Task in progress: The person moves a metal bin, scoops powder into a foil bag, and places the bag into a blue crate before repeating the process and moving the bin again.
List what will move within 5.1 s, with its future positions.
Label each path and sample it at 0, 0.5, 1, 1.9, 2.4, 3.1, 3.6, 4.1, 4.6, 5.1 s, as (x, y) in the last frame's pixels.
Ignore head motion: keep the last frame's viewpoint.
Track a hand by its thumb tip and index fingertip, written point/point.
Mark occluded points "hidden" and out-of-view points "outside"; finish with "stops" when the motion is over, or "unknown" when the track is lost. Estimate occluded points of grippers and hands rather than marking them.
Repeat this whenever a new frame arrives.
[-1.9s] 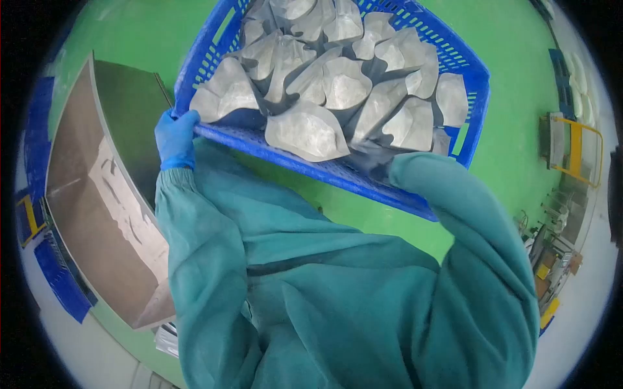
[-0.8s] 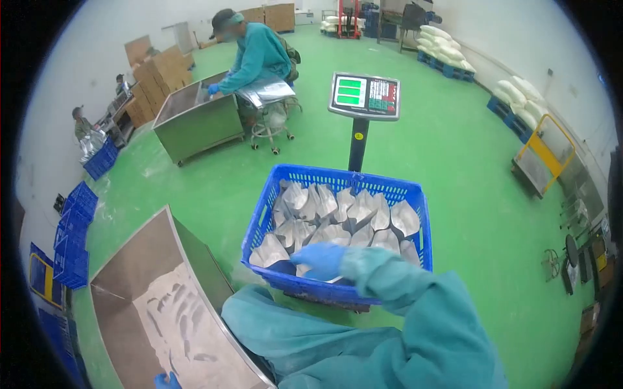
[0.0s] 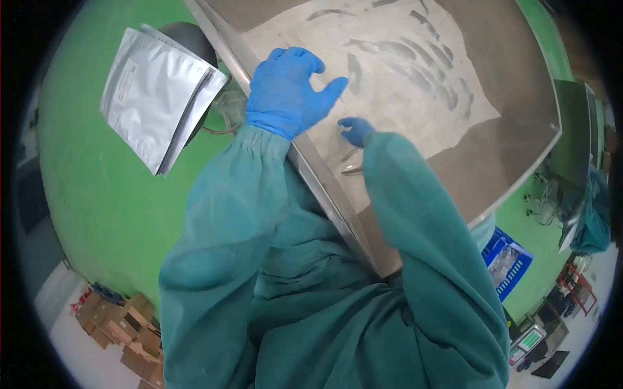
stainless steel wheeled bin: (399, 107) (399, 107) (399, 107) (399, 107) (474, 120) (418, 58) (429, 9) outside outside (435, 3)
left hand: (338, 78)/(318, 68) (355, 94)/(327, 79) (323, 93)/(307, 78) (346, 90)/(327, 74) (440, 289)/(443, 267) (412, 218)/(416, 181) outside outside (260, 16)/(235, 24) (272, 41)/(243, 53)
right hand: (340, 133)/(340, 123) (357, 112)/(356, 123) (472, 331)/(467, 337) (473, 316)/(472, 313) (437, 171)/(458, 147) (551, 113)/(559, 105) (536, 88)/(542, 97) (539, 98)/(541, 101) (523, 151)/(526, 159) (510, 152)/(513, 163)

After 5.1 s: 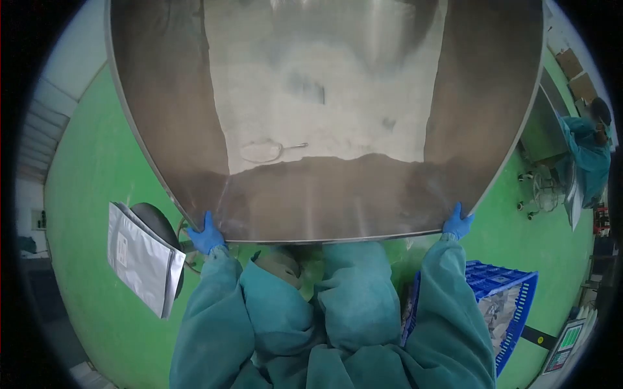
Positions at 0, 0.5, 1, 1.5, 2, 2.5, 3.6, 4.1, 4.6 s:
stainless steel wheeled bin: (326, 102) (325, 95) (318, 90) (319, 108) (322, 103) (326, 103) (327, 104) (343, 91) (353, 85)
left hand: (207, 214)/(193, 225) (222, 227)/(231, 242) (226, 231)/(229, 245) (228, 230)/(230, 242) (211, 221)/(198, 225) (195, 192)/(184, 196) (285, 218)/(269, 222) (217, 117)/(196, 116) (225, 89)/(210, 92)
right hand: (459, 203)/(469, 208) (393, 229)/(409, 209) (445, 122)/(449, 94) (435, 143)/(438, 116) (393, 217)/(397, 206) (412, 196)/(413, 201) (365, 164)/(408, 158) (453, 172)/(463, 168) (479, 141)/(484, 142)

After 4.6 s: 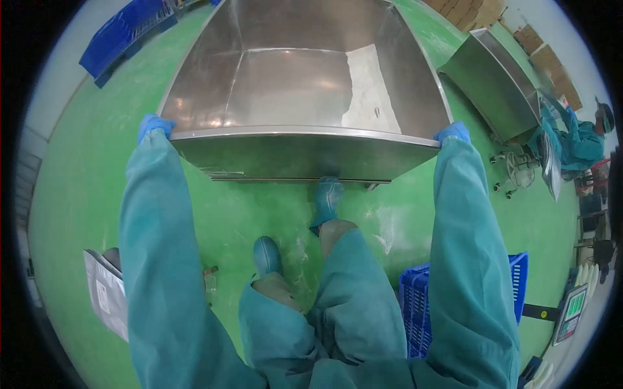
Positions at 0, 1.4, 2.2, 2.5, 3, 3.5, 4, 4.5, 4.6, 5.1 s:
stainless steel wheeled bin: (304, 97) (313, 112) (317, 94) (311, 102) (307, 115) (300, 123) (292, 118) (296, 119) (296, 118) (309, 135)
left hand: (173, 122)/(159, 127) (231, 243)/(237, 259) (229, 243)/(244, 247) (229, 243)/(244, 245) (225, 246)/(235, 246) (222, 229)/(220, 227) (210, 189)/(210, 195) (198, 169)/(202, 177) (181, 209)/(182, 213) (161, 342)/(145, 330)
right hand: (442, 133)/(448, 134) (398, 250)/(411, 252) (379, 121)/(384, 124) (415, 149)/(419, 152) (401, 245)/(414, 244) (414, 228)/(428, 230) (438, 195)/(447, 195) (436, 192)/(443, 190) (436, 198)/(440, 197) (375, 296)/(380, 284)

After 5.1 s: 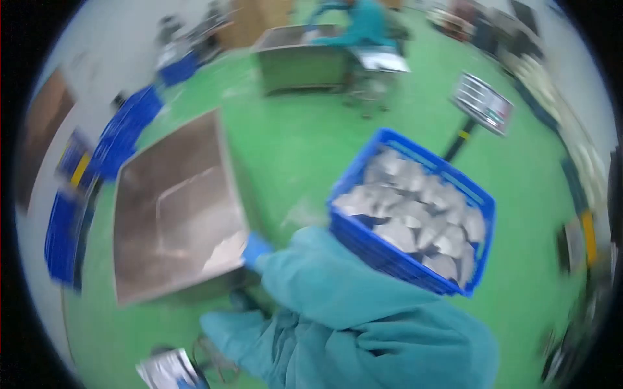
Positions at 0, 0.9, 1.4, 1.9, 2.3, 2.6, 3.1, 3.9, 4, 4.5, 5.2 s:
stainless steel wheeled bin: (180, 214) (213, 279) (179, 310) stops
metal scoop: (218, 202) (218, 202) (218, 202) (218, 202) (218, 202) (266, 302) (235, 268) (219, 282) (217, 289) (260, 274) (214, 291)
silver foil bag: (165, 371) (170, 381) (144, 387) (172, 283) (175, 300) (172, 299) (170, 300) (205, 327) (203, 328) (194, 325) (203, 315)
left hand: (198, 378)/(184, 375) outside outside (193, 319)/(190, 311) (175, 320)/(168, 313) (171, 318)/(164, 314) (169, 316)/(163, 309) (204, 313)/(206, 310) (203, 314)/(204, 312) (195, 313)/(198, 316) (199, 307)/(200, 309)
right hand: (241, 251)/(245, 244) (274, 336)/(284, 316) (255, 324)/(258, 317) (195, 278)/(188, 275) (241, 279)/(237, 279) (266, 306)/(260, 302) (225, 264)/(219, 266) (206, 281)/(205, 280) (205, 287)/(205, 284) (251, 269)/(246, 270) (201, 286)/(193, 284)

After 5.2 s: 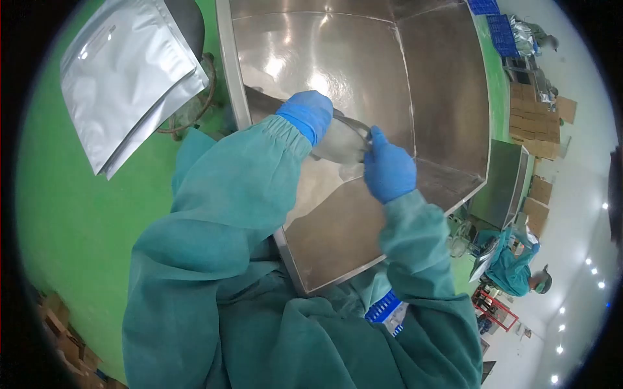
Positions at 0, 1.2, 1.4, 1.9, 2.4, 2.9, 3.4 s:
metal scoop: (343, 142) (356, 141) (376, 139) (310, 166) stops
silver foil bag: (297, 117) (311, 124) (330, 132) (331, 127) (387, 205) (468, 333) (446, 373)
left hand: (318, 117)/(310, 115) (321, 119)/(324, 113) (324, 117)/(329, 107) (324, 101)/(334, 86) (345, 260)/(364, 247) (500, 374)/(508, 361) (477, 354)/(473, 349)
right hand: (378, 154)/(376, 130) (389, 157)/(388, 135) (401, 168)/(408, 143) (373, 136)/(373, 134) (452, 233)/(452, 221) (486, 355)/(486, 344) (458, 385)/(452, 385)

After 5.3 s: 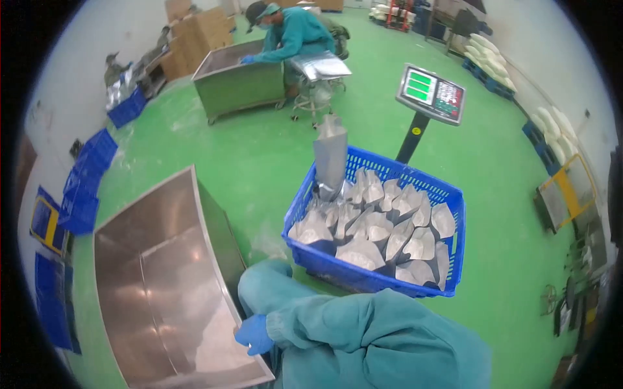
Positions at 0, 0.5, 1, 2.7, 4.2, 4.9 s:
metal scoop: (242, 327) (242, 327) (242, 327) (242, 327) hidden (201, 342)
silver foil bag: outside outside outside (154, 337) (163, 329) (199, 357)

